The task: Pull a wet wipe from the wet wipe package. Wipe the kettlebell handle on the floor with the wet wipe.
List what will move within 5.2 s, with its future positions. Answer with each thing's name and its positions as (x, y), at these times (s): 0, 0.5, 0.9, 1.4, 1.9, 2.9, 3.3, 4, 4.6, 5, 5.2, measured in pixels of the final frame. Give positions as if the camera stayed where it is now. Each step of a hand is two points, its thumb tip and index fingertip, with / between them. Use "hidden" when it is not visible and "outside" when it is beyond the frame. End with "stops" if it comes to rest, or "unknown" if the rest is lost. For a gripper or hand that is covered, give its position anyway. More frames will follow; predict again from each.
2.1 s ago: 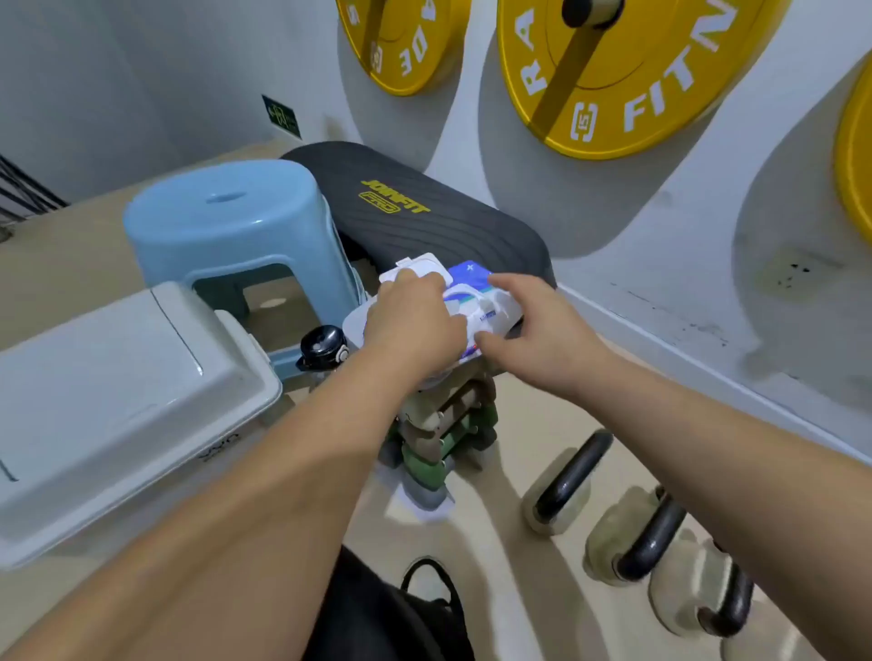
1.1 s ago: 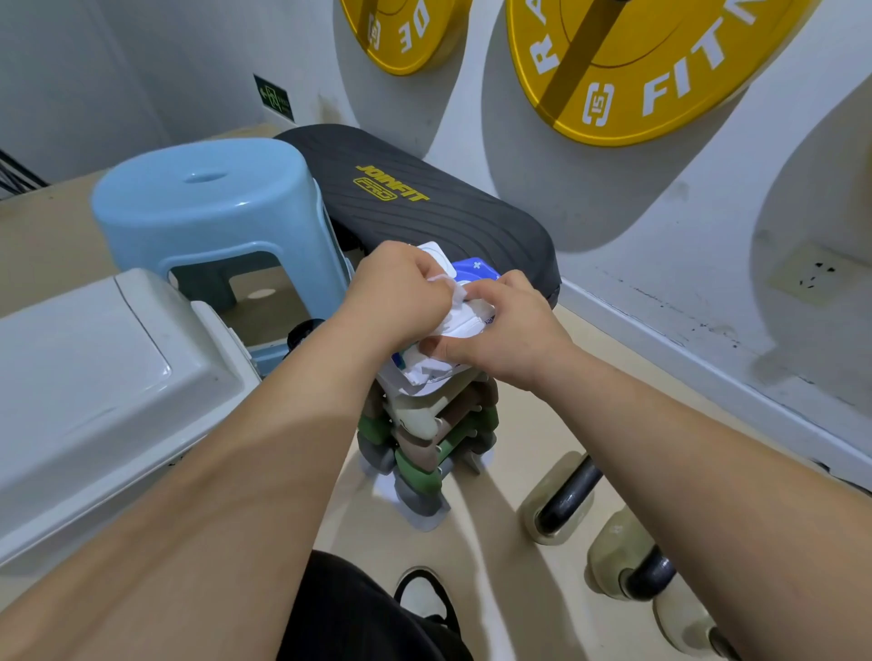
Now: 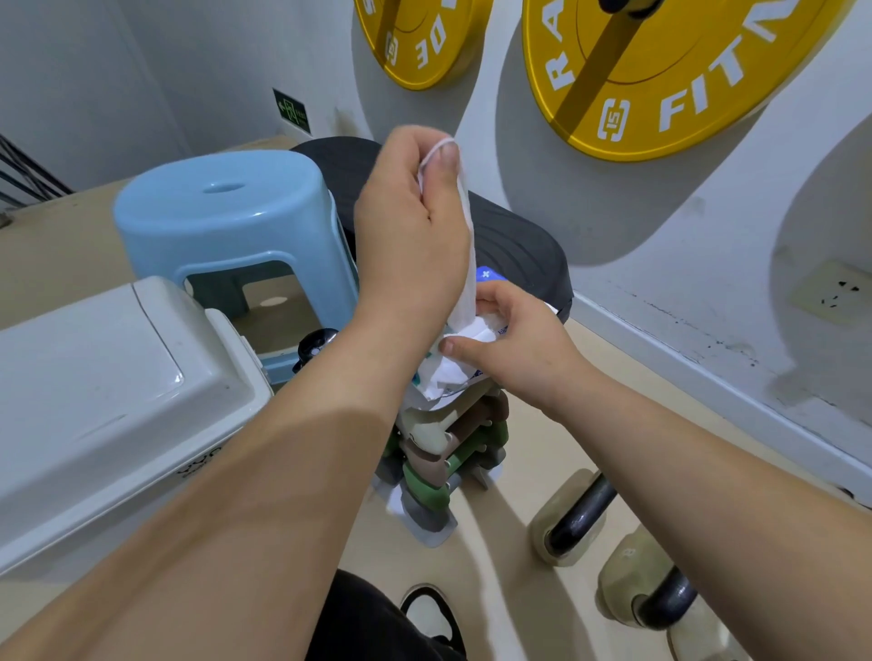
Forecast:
white wet wipe: (462, 245) (518, 259) (660, 402) (756, 467) (600, 424) (636, 478) (617, 508) (604, 505) (596, 518) (624, 466) (605, 490)
left hand: (437, 144)/(452, 159) (494, 169)/(515, 182) (699, 288)/(699, 303) (794, 436)/(776, 433) (598, 395)/(591, 406) (631, 495)/(638, 452) (594, 525)/(604, 468) (594, 526)/(593, 469) (577, 550)/(601, 485) (598, 499)/(607, 449) (581, 530)/(607, 463)
right hand: (439, 341)/(458, 293) (550, 347)/(505, 287) (689, 340)/(637, 354) (786, 399)/(758, 428) (666, 444)/(656, 469) (645, 482)/(631, 492) (626, 459)/(627, 477) (620, 447)/(618, 470) (619, 445)/(621, 467) (628, 451)/(618, 466) (636, 447)/(619, 466)

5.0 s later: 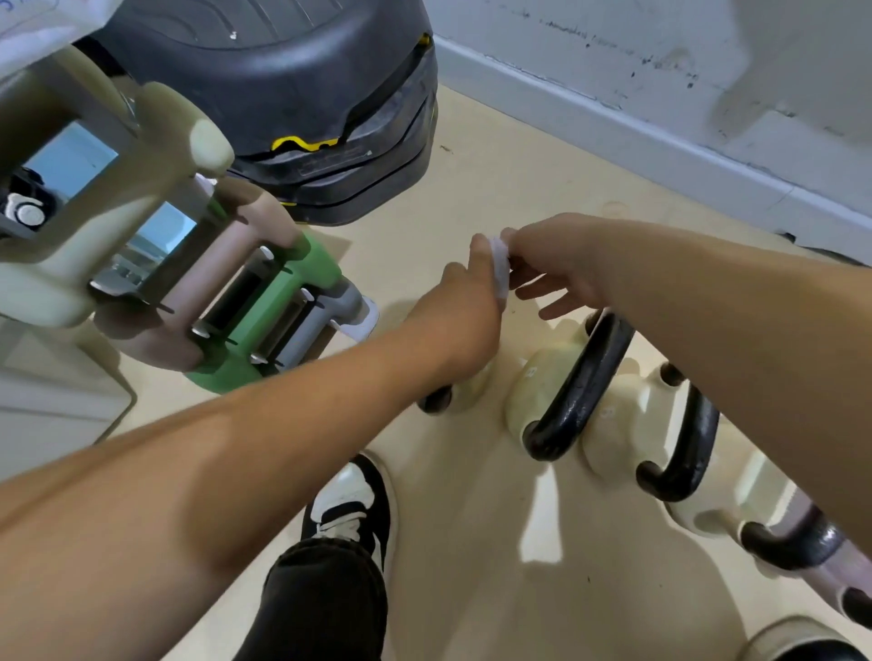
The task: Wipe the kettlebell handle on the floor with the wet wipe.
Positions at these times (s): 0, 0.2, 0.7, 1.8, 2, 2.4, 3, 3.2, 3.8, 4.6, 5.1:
white wet wipe: (500, 268) (468, 308) hidden (466, 312) (504, 259) (471, 342) (467, 304) (437, 343) (466, 321) (461, 330) (483, 304)
large cream kettlebell with black handle: (461, 379) (461, 379) (461, 379) (461, 379) (461, 379) (461, 379) (471, 335) (460, 333) (472, 331) (470, 331) (464, 353)
left hand: (469, 323)/(477, 250) (443, 369)/(467, 268) (507, 265)/(510, 266) (473, 366)/(501, 282) (509, 271)/(482, 216) (477, 358)/(441, 298) (445, 343)/(445, 296) (428, 368)/(427, 308) (440, 352)/(443, 292) (460, 347)/(444, 278) (510, 271)/(495, 243)
right hand: (504, 245)/(498, 271) (516, 235)/(500, 270) (535, 216)/(516, 251) (503, 238)/(495, 258) (504, 225)/(491, 260) (470, 245)/(473, 243) (479, 249)/(476, 272) (483, 250)/(478, 270) (484, 249)/(466, 243) (482, 245)/(471, 223) (507, 245)/(498, 264)

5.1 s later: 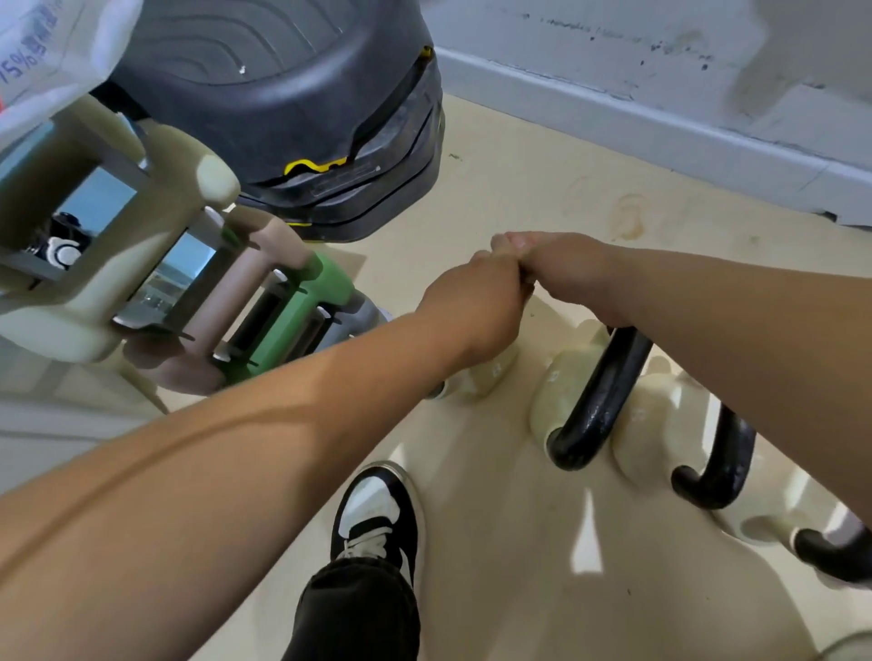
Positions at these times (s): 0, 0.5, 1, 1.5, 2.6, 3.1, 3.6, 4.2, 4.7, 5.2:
white wet wipe: (496, 311) (514, 287) (529, 287) (472, 343) (479, 283) (550, 244) (637, 418) (652, 382) (630, 355) (634, 406)
large cream kettlebell with black handle: (480, 361) (497, 345) (507, 348) (472, 342) (512, 346) stops
left hand: (522, 275)/(506, 248) (512, 287)/(492, 274) (499, 307)/(520, 247) (505, 321)/(498, 317) (453, 339)/(492, 251) (558, 275)/(549, 249) (647, 447)/(623, 358) (646, 390)/(619, 319) (641, 382)/(618, 335) (645, 361)/(633, 362)
right hand: (518, 248)/(510, 269) (518, 233)/(531, 269) (553, 249)/(555, 240) (471, 254)/(505, 270) (550, 258)/(539, 266) (636, 220)/(658, 268) (664, 298)/(653, 301) (695, 290)/(673, 299) (629, 296)/(630, 294) (615, 308)/(628, 306)

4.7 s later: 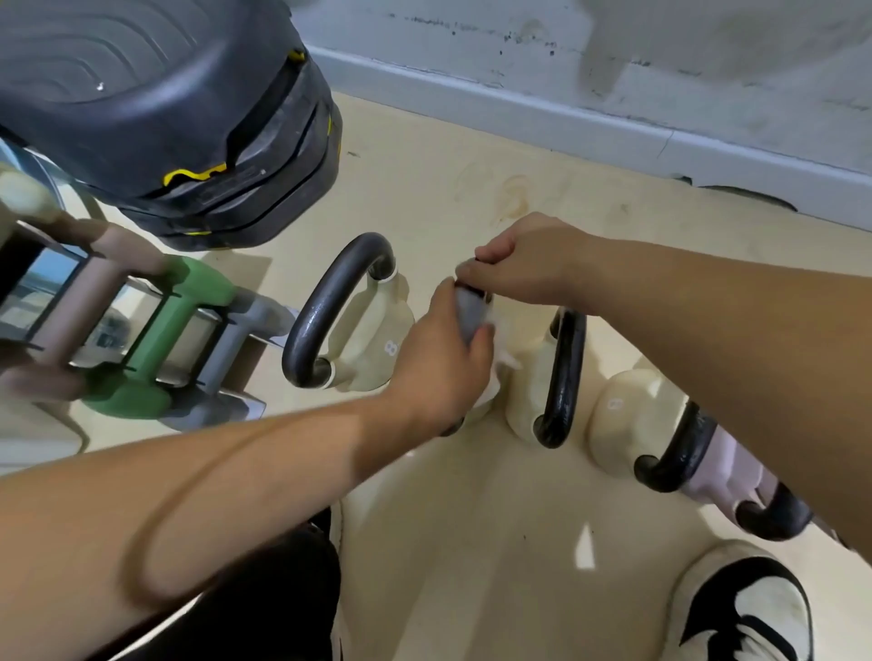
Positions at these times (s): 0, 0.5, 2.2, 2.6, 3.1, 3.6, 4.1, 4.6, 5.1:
white wet wipe: (474, 320) (486, 365) hidden (484, 263) (487, 243) (486, 341) (474, 369) (473, 322) (494, 345)
left hand: (483, 342)/(465, 303) (487, 324)/(485, 327) (490, 273)/(493, 278) (482, 309)/(497, 277) (493, 315)/(495, 302) (485, 271)/(487, 272) (484, 322)/(483, 356) (486, 333)/(476, 315) (489, 292)/(476, 299)
right hand: (457, 267)/(475, 265) (451, 278)/(476, 277) (529, 242)/(516, 252) (525, 252)/(513, 263) (529, 252)/(525, 264) (482, 241)/(494, 270) (451, 268)/(465, 277) (452, 263)/(469, 275) (450, 258)/(475, 277)

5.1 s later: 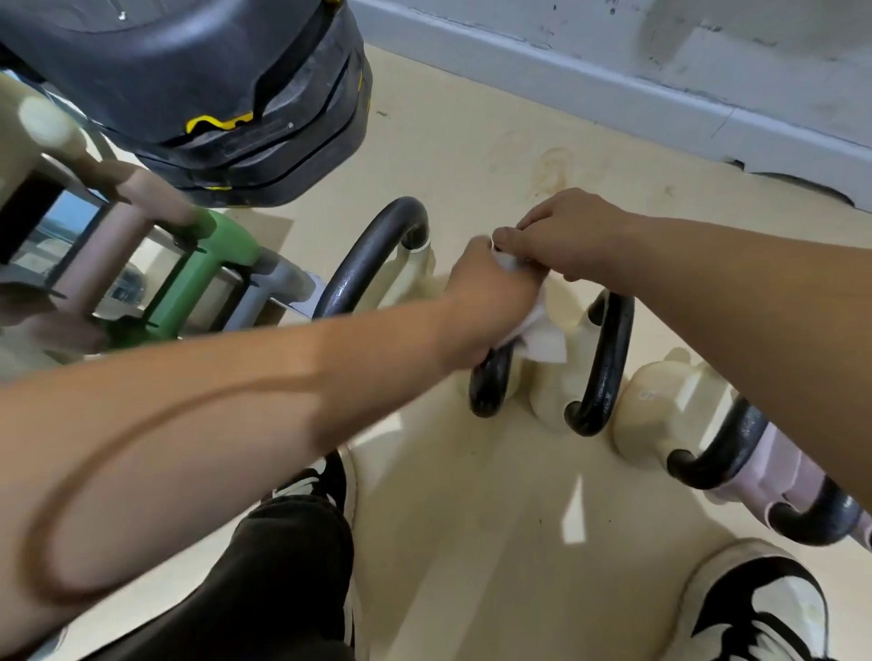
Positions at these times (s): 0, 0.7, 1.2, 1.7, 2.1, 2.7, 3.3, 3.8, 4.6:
white wet wipe: (534, 327) (606, 308) (615, 347) (623, 394) (619, 356) (615, 369) (592, 323) (586, 360) (600, 420)
small cream kettlebell with black handle: (582, 365) (582, 365) (582, 365) (582, 365) (582, 365) (582, 365) (582, 365) (582, 365) (583, 412)
left hand: (537, 270)/(516, 277) (586, 317)/(581, 276) (684, 390)/(619, 280) (636, 378)/(610, 367) (625, 381)/(601, 344) (622, 370)/(618, 381) (553, 442)/(547, 392) (547, 460)/(549, 414) (609, 484)/(624, 469)
right hand: (494, 231)/(516, 253) (640, 251)/(650, 296) (623, 315)/(619, 303) (617, 313)/(619, 300) (624, 295)/(616, 302) (635, 367)/(616, 372) (598, 310)/(584, 320) (585, 379)/(607, 352) (600, 392)/(590, 386)

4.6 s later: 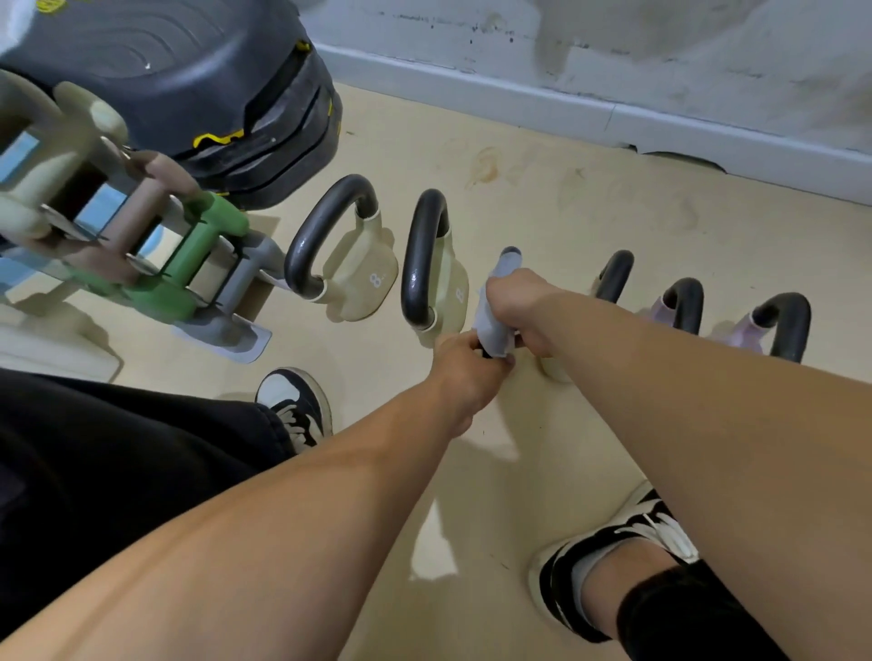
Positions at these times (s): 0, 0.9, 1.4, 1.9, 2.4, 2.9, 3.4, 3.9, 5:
white wet wipe: (496, 311) (463, 348) (452, 342) (408, 402) (455, 419) (410, 392) (365, 365) (444, 398) (447, 377)
small cream kettlebell with black handle: (499, 324) (457, 412) (450, 404) (442, 438) (460, 441) (455, 427) (458, 407) (446, 405) (438, 413)
left hand: (506, 357)/(514, 343) (413, 396)/(419, 385) (418, 382)/(425, 374) (395, 415)/(413, 387) (436, 420)/(446, 408) (412, 375)/(417, 395) (341, 360)/(362, 384) (422, 392)/(443, 376) (420, 347)/(429, 356)
right hand: (492, 288)/(487, 287) (472, 354)/(477, 370) (467, 369)/(480, 345) (434, 442)/(420, 384) (482, 455)/(476, 420) (464, 435)/(476, 444) (484, 390)/(488, 401) (457, 387)/(447, 395) (460, 352)/(448, 377)

